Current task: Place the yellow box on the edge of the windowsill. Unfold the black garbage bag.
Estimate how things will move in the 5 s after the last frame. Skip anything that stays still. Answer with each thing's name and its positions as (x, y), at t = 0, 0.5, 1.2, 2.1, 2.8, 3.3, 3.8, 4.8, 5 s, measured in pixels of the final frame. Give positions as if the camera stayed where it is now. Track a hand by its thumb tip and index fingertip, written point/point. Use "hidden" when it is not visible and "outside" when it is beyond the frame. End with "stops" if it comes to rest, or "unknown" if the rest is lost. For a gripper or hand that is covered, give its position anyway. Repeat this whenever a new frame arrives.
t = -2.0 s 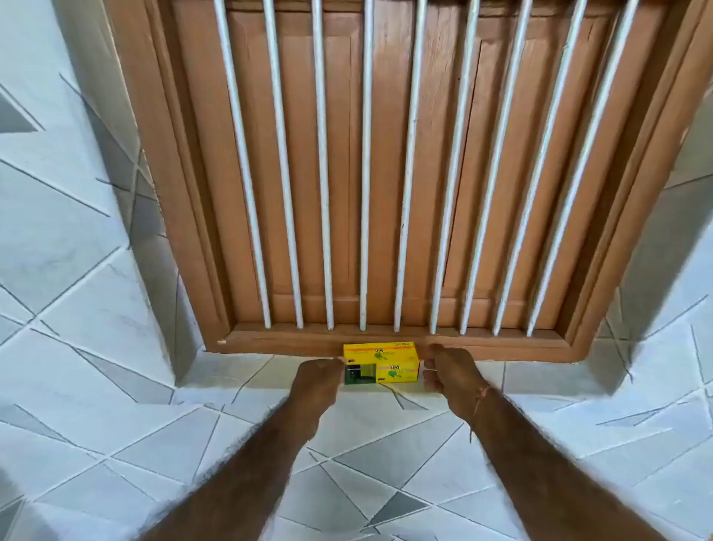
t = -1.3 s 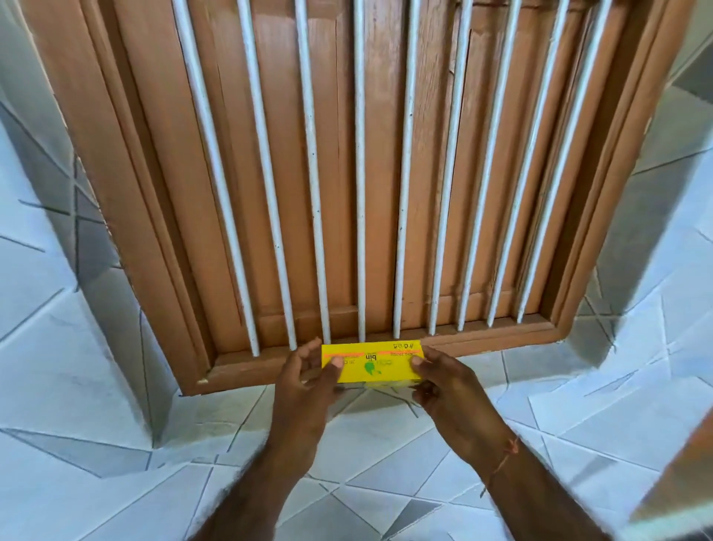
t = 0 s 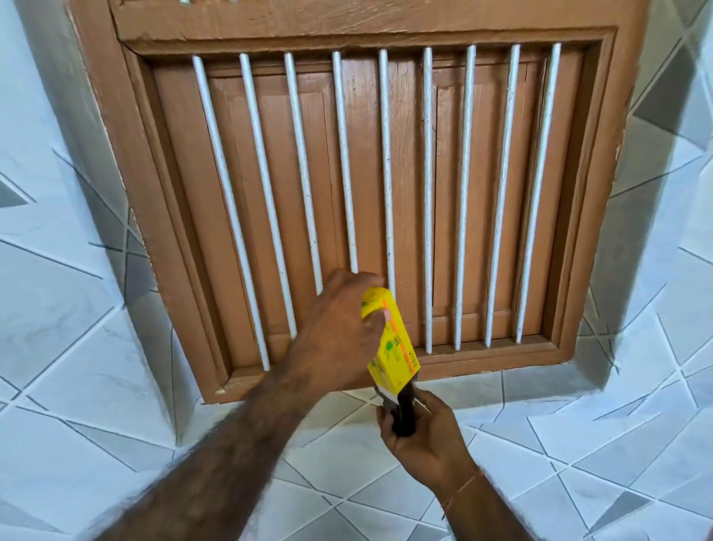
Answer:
yellow cardboard box: (390, 344) (314, 393) (319, 400) stops
roll of black garbage bags: (404, 411) (440, 380) (371, 376) (395, 406) (411, 409) (422, 398) (422, 384) (425, 389) (423, 393)
black garbage bag: hidden hidden hidden (363, 372) (326, 389) (309, 406) (331, 431) (293, 413) (276, 414)
left hand: (381, 302)/(382, 271) (284, 384)/(280, 382) (385, 364)/(376, 352) (340, 335)/(348, 338) (251, 347)/(257, 345) (216, 359)/(200, 350) (347, 368)/(348, 377) (306, 352)/(312, 360) (289, 365)/(289, 377)
right hand: (402, 386)/(387, 388) (448, 379)/(447, 375) (381, 378)/(367, 385) (390, 371)/(374, 363) (401, 388)/(381, 372) (395, 385)/(390, 370) (398, 372)/(383, 364) (408, 387)/(386, 368) (397, 387)/(381, 364)

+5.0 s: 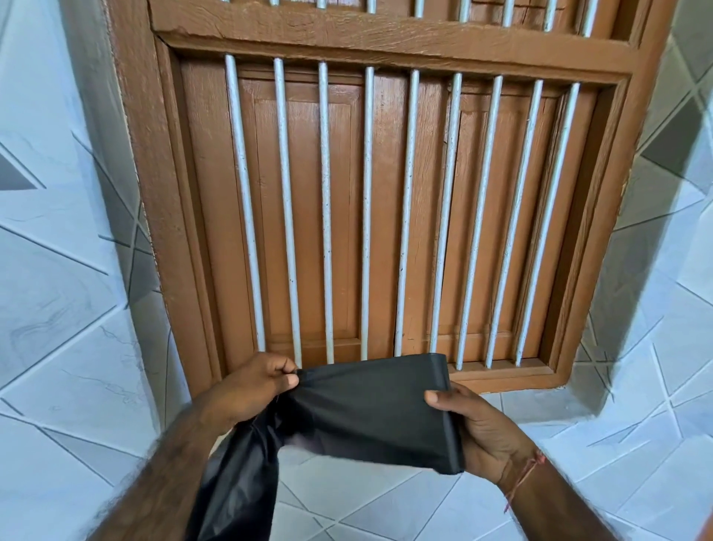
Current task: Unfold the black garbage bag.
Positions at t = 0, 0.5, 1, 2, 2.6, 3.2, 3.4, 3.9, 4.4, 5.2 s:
yellow cardboard box: (334, 416) (334, 416) (334, 416) (334, 416) (334, 416) (372, 415) (391, 419) (378, 418) (376, 418) (371, 407)
roll of black garbage bags: (446, 414) (421, 413) (439, 411) (520, 377) (469, 409) (449, 384) (431, 346) (421, 384) (415, 386) (382, 402)
black garbage bag: (287, 429) (337, 460) (359, 420) (384, 429) (291, 525) (377, 501) (408, 500) (368, 505) (368, 506) (379, 493)
left hand: (298, 377)/(299, 390) (391, 371)/(395, 363) (355, 373)/(352, 380) (329, 374)/(341, 390) (335, 452)/(315, 443) (381, 434)/(386, 368) (408, 441)/(389, 362) (403, 429)/(381, 354) (403, 427)/(377, 350) (397, 420)/(366, 346)
right hand: (423, 408)/(399, 382) (390, 408)/(375, 382) (408, 404)/(391, 380) (513, 324)/(531, 342) (455, 380)/(467, 380) (449, 343)/(457, 352) (436, 310)/(447, 317) (423, 344)/(431, 345) (420, 342)/(420, 350) (403, 390)/(403, 372)

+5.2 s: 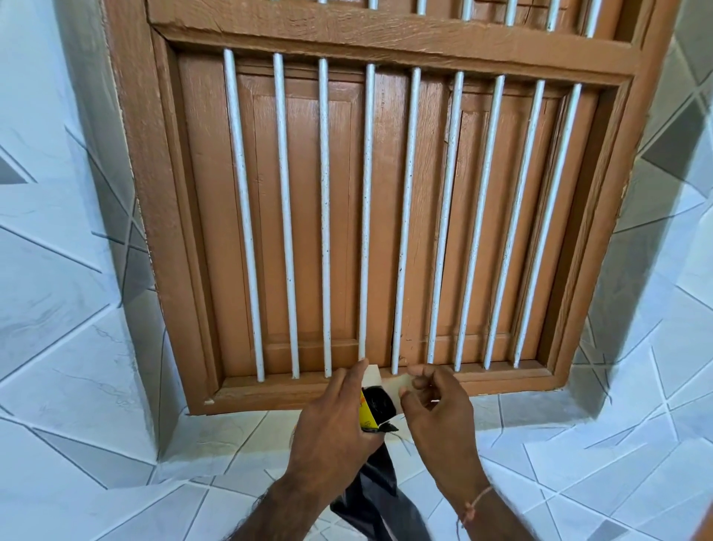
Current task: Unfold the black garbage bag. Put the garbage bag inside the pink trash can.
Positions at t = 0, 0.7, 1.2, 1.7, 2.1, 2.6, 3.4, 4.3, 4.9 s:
yellow cardboard box: (370, 409) (373, 396) (376, 385) (376, 384) (384, 384) (386, 387) (394, 405) stops
black garbage bag: (377, 496) (386, 494) (515, 489) (376, 496) (382, 499) (365, 496) (333, 502) (268, 444) outside
left hand: (395, 422)/(364, 347) (394, 411)/(383, 376) (390, 401)/(375, 340) (346, 398)/(339, 374) (349, 399)/(341, 374) (353, 401)/(345, 374) (295, 385)/(302, 397) (189, 280)/(205, 277) outside
right hand: (402, 392)/(402, 374) (377, 389)/(393, 367) (379, 384)/(386, 373) (425, 375)/(421, 377) (435, 369)/(428, 374) (438, 377)/(429, 381) (418, 393)/(432, 395) (334, 531)/outside outside

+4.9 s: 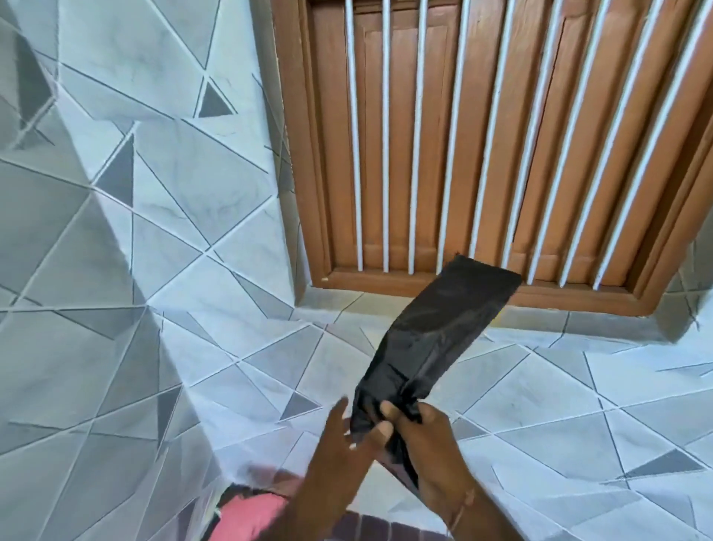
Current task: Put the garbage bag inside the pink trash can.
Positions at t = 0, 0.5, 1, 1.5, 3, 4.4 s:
black garbage bag: (418, 346) (333, 527) outside outside outside outside
left hand: (395, 425)/(375, 404) (247, 482)/(250, 509) outside outside outside outside
right hand: (376, 408)/(371, 410) outside outside outside outside outside

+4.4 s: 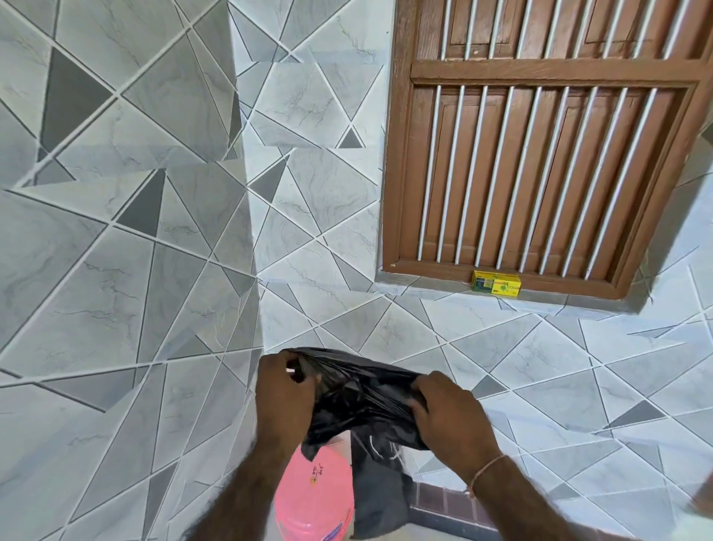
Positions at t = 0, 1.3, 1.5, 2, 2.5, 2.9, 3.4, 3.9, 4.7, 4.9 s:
black garbage bag: (365, 418) (378, 393) (381, 489) (385, 394) (395, 512) outside (404, 504) (338, 413) (288, 397) (276, 379)
left hand: (314, 369)/(312, 360) (272, 388)/(267, 379) (274, 475)/(277, 461) (285, 420)/(296, 382) (298, 479)/(306, 430) (310, 510)/(304, 504) (308, 524)/(313, 501) (263, 406)/(264, 388) (222, 423)/(221, 402) (225, 387)/(216, 366)
right hand: (412, 399)/(412, 392) (465, 436)/(470, 433) (486, 495)/(484, 488) (483, 438)/(485, 426) (482, 479)/(498, 479) (500, 527)/(502, 490) (496, 509)/(483, 484) (404, 400)/(405, 384) (340, 386)/(342, 374) (324, 364)/(322, 352)

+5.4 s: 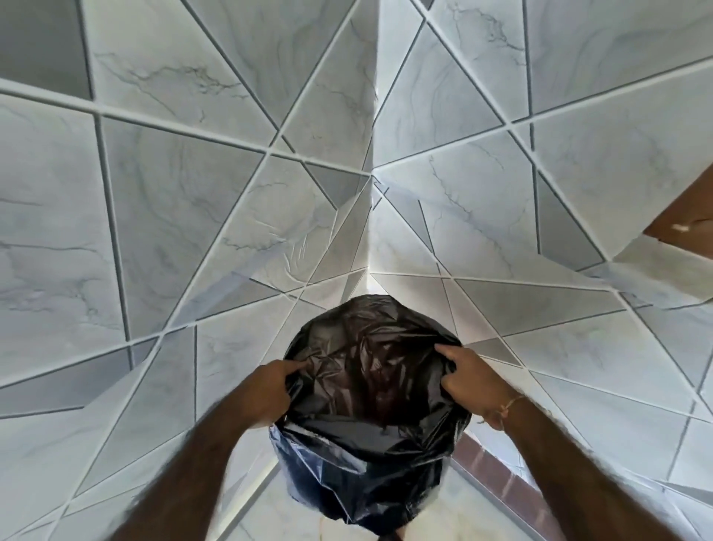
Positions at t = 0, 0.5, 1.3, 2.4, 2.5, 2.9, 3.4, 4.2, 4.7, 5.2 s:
black garbage bag: (370, 407) (388, 448) (379, 439) (398, 435) (387, 436) (373, 429) (380, 452) (386, 445) (384, 434) (383, 427)
left hand: (286, 388)/(306, 359) (330, 441)/(332, 411) (321, 464)/(330, 427) (353, 445)/(354, 421) (342, 451)/(342, 425) (343, 461)/(337, 425) (331, 473)/(330, 450) (340, 465)/(329, 444) (336, 441)/(330, 435) (349, 402)/(350, 405)
right hand: (447, 380)/(433, 348) (440, 422)/(443, 393) (428, 446)/(424, 405) (438, 437)/(447, 422) (423, 440)/(430, 417) (418, 442)/(417, 429) (429, 457)/(430, 426) (430, 456)/(440, 447) (431, 412)/(438, 419) (410, 389)/(410, 396)

